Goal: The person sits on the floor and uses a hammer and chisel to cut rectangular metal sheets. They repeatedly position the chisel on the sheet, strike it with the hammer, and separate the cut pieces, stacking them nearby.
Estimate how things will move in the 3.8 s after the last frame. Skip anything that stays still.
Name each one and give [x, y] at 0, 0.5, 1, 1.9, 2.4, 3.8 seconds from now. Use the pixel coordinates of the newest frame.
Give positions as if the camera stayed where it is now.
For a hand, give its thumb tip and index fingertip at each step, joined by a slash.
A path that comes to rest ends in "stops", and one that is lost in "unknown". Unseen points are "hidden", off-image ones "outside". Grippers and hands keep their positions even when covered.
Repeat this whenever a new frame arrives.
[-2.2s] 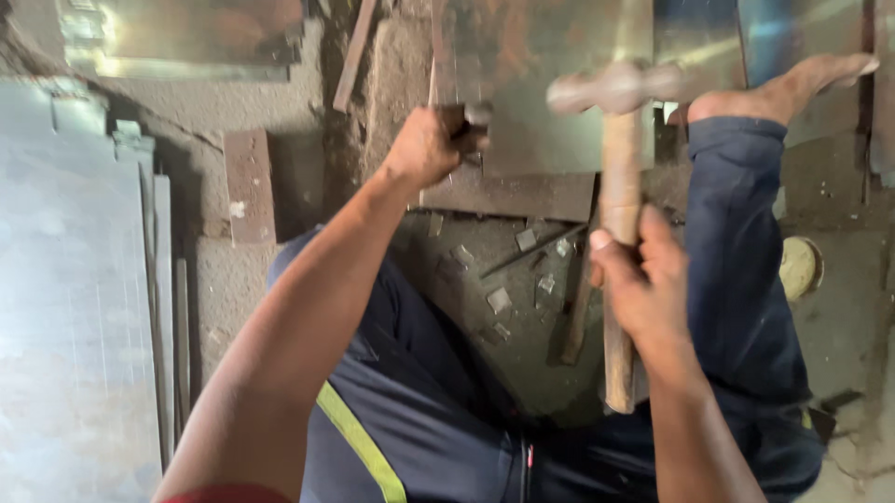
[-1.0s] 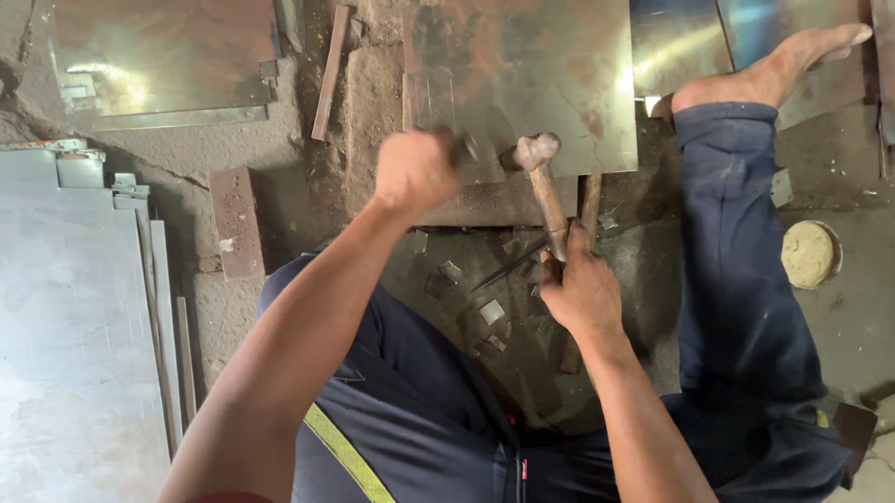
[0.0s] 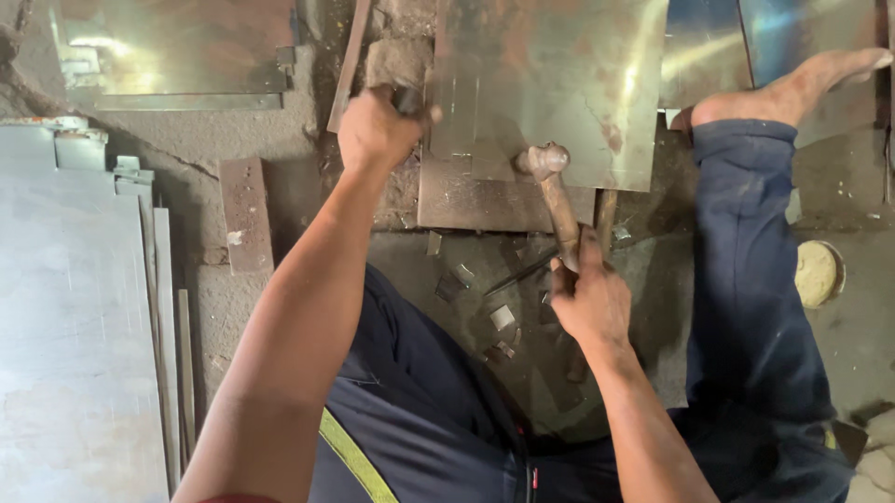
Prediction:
large ball-peen hammer: [564, 228] [524, 209] [536, 205] [540, 220] [524, 205] [606, 215]
thick dark chisel: [407, 101] [426, 103] [429, 102] [455, 221] hidden [502, 350]
thin steel chisel: [517, 275] [517, 275] [517, 275] [517, 275] hidden [418, 91]
left hand: [432, 111]/[408, 107] [446, 113]/[418, 111] [449, 111]/[421, 109] [449, 242]/[446, 216] [480, 253]/[477, 246] [442, 133]/[442, 127]
right hand: [557, 260]/[589, 220] [516, 244]/[542, 190] [526, 239]/[553, 184] [531, 245]/[547, 204] [514, 225]/[533, 192] [587, 249]/[597, 211]

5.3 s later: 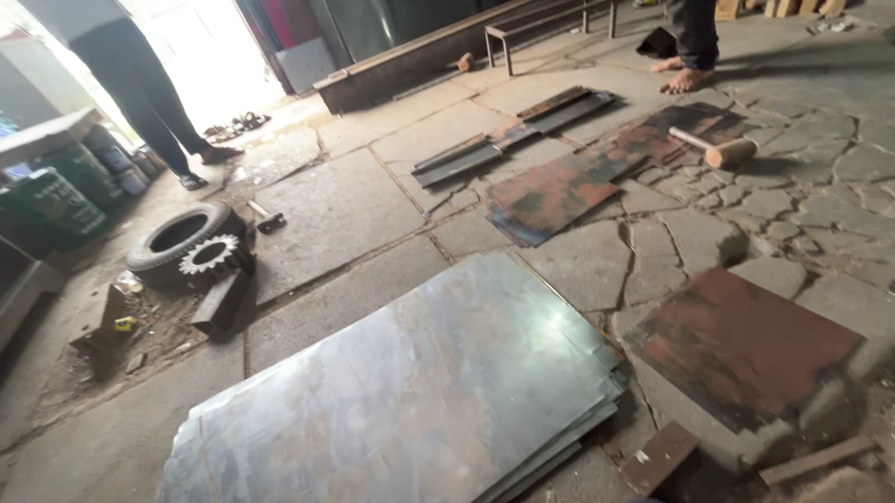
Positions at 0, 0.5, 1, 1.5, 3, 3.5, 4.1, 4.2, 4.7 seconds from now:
thin steel chisel: hidden hidden hidden outside outside outside outside outside [780, 393]

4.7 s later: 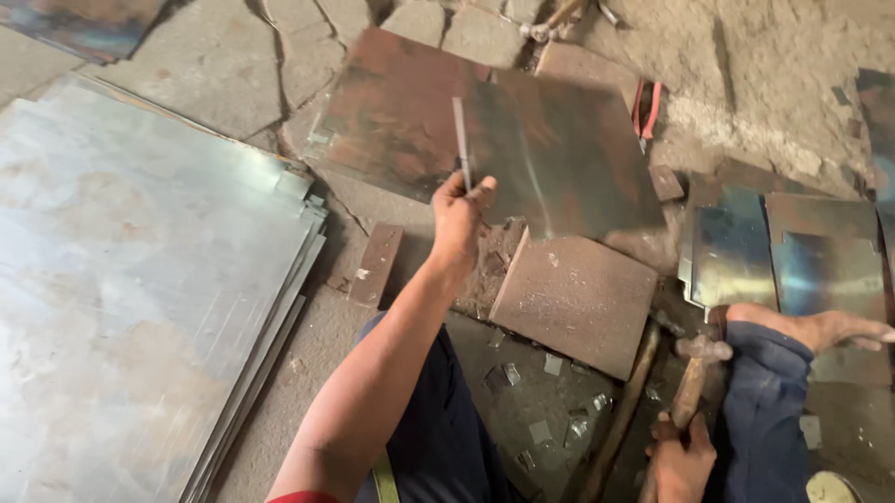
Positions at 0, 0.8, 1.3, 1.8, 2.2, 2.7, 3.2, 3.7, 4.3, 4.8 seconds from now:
large ball-peen hammer: [687, 401] [672, 424] [639, 473] [639, 473] [639, 473] [639, 473] [654, 460] [651, 417] [635, 419] [554, 363]
thin steel chisel: [463, 151] [588, 287] [611, 290] [606, 276] [603, 271] [489, 197] [506, 220] [519, 232] [521, 241] [513, 245]
greenish notched metal sheet: [566, 154] [382, 122] stops
rusty sheet with blue corner: [831, 279] [831, 279] [831, 279] [829, 287] [811, 235] [592, 239] [592, 246] [601, 248] [607, 254] [599, 252]
left hand: [491, 183]/[489, 187] [590, 306]/[569, 311] [611, 313]/[593, 314] [610, 304]/[596, 309] [607, 297]/[589, 306] [515, 213]/[506, 226] [526, 263]/[495, 256] [537, 272]/[505, 260] [535, 268]/[507, 263] [525, 275]/[504, 273]
right hand: [662, 416]/[673, 410] [658, 445]/[705, 438] [759, 323]/[774, 325] [775, 316]/[796, 313] [778, 244]/[789, 247] [664, 391]/[687, 375] [664, 436]/[667, 433] [661, 413]/[670, 411] [640, 403]/[628, 407] [561, 347]/[555, 356]

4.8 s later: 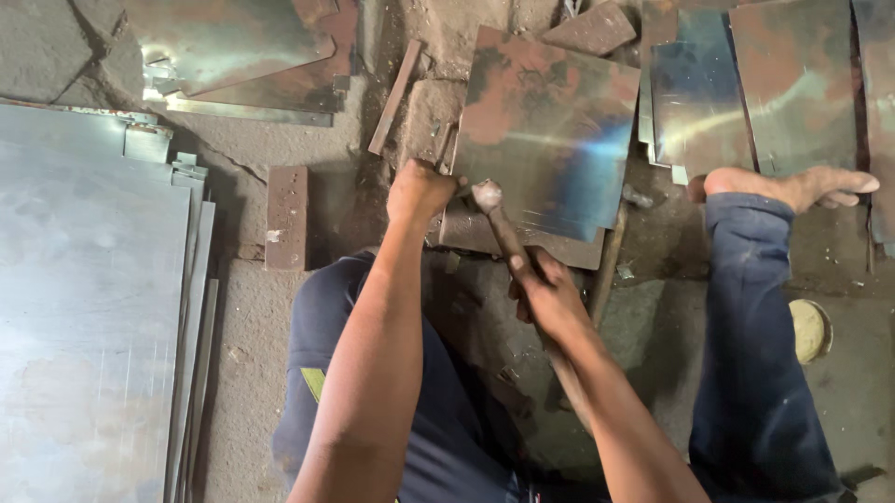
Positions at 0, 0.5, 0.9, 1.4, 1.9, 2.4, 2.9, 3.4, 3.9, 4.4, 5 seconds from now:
large ball-peen hammer: [520, 265] [520, 266] [561, 294] [560, 294] [579, 292] [588, 252] [630, 289] [631, 319] [694, 316] [707, 337] [660, 334]
thin steel chisel: [442, 148] [446, 150] [458, 141] [457, 141] [471, 140] [455, 161] [485, 163] [557, 186] [564, 187] [581, 213] [446, 120]
left hand: [464, 182]/[441, 185] [460, 174]/[439, 174] [476, 169]/[473, 158] [470, 178]/[471, 167] [476, 184]/[479, 176] [477, 222]/[496, 198] [491, 194]/[493, 172] [573, 217]/[569, 208] [574, 221]/[574, 207] [569, 231]/[585, 203] [461, 155]/[433, 153]
right hand: [518, 259]/[515, 268] [515, 257]/[512, 269] [565, 274]/[545, 278] [563, 277]/[545, 280] [576, 284]/[563, 286] [589, 294]/[601, 299] [638, 277]/[627, 272] [646, 288]/[628, 294] [700, 308]/[680, 300] [702, 351]/[699, 350] [659, 317]/[645, 324]

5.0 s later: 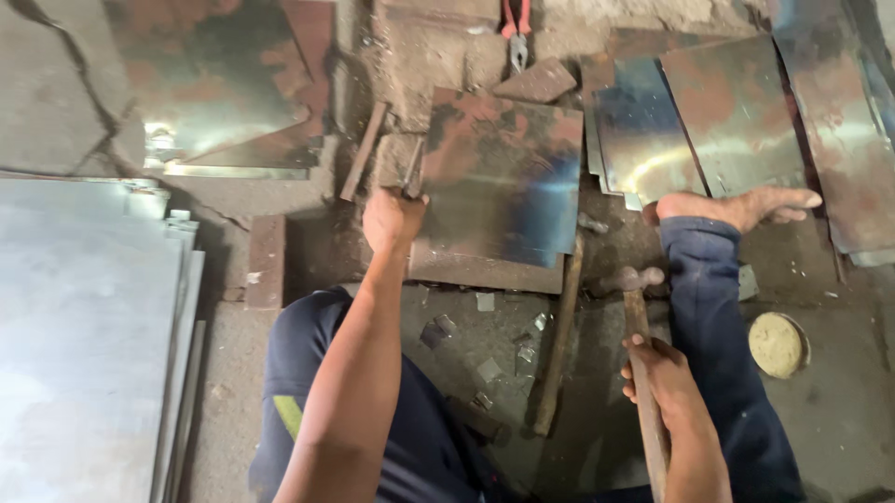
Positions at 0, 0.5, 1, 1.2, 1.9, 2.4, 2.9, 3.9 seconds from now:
large ball-peen hammer: [640, 356] [638, 350] [637, 348] [639, 348] [640, 345] [650, 387] [642, 352] [642, 352]
thin steel chisel: [414, 168] [418, 194] [436, 204] [438, 165] [176, 127] [492, 212] [494, 208] [460, 182]
rusty sheet with blue corner: [501, 176] [502, 175] [512, 175] [512, 165] [232, 61] [255, 84] stops
rust-patched gray metal sheet: [733, 117] [733, 117] [733, 117] [733, 117] [733, 117] [733, 117] [731, 115] [642, 103]
left hand: [429, 197]/[405, 198] [437, 224]/[412, 226] [457, 231]/[435, 236] [452, 199]/[447, 199] [211, 142]/[212, 149] [500, 235]/[495, 244] [500, 231]/[496, 236] [446, 168]/[476, 197]
right hand: [633, 338]/[624, 348] [631, 328]/[625, 334] [630, 330]/[627, 340] [631, 332]/[627, 338] [632, 334]/[632, 341] [648, 312]/[664, 301] [697, 170]/[743, 156] [648, 187]/[656, 176]

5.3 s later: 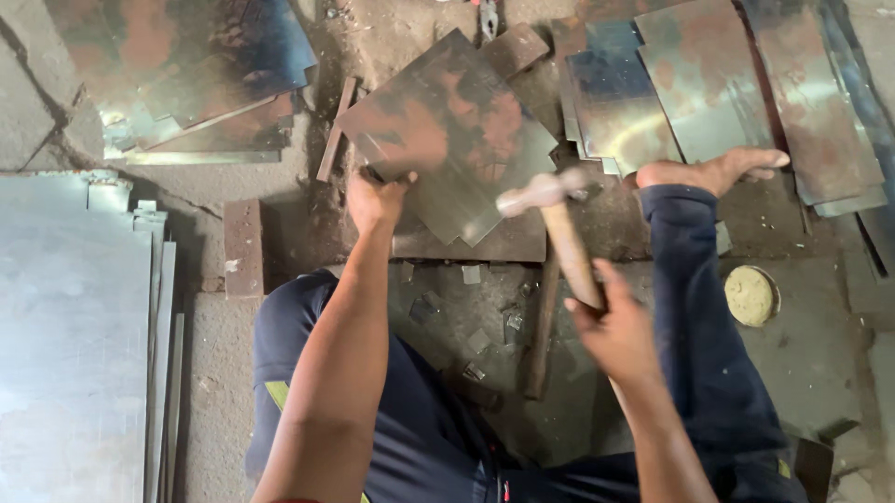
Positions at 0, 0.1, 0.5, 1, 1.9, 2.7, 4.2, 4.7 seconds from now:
large ball-peen hammer: [572, 258] [551, 270] [519, 280] [592, 262] [583, 307] [575, 301] hidden hidden
thin steel chisel: [369, 175] [369, 175] [373, 175] [351, 162] [303, 135] [317, 210] [356, 179] hidden
rust-patched gray metal sheet: [450, 137] [448, 137] [447, 132] [420, 162] [440, 152] stops
left hand: [414, 177]/[391, 171] [412, 174]/[390, 167] [413, 174]/[389, 171] [374, 179]/[358, 169] [345, 155]/[337, 139] [335, 235]/[326, 235] [339, 186]/[346, 181] [391, 215]/[395, 200]
right hand: [571, 299]/[597, 261] [556, 295]/[571, 260] [527, 309]/[538, 281] [584, 295]/[605, 272] [569, 299]/[569, 306] [539, 290]/[546, 287] unknown

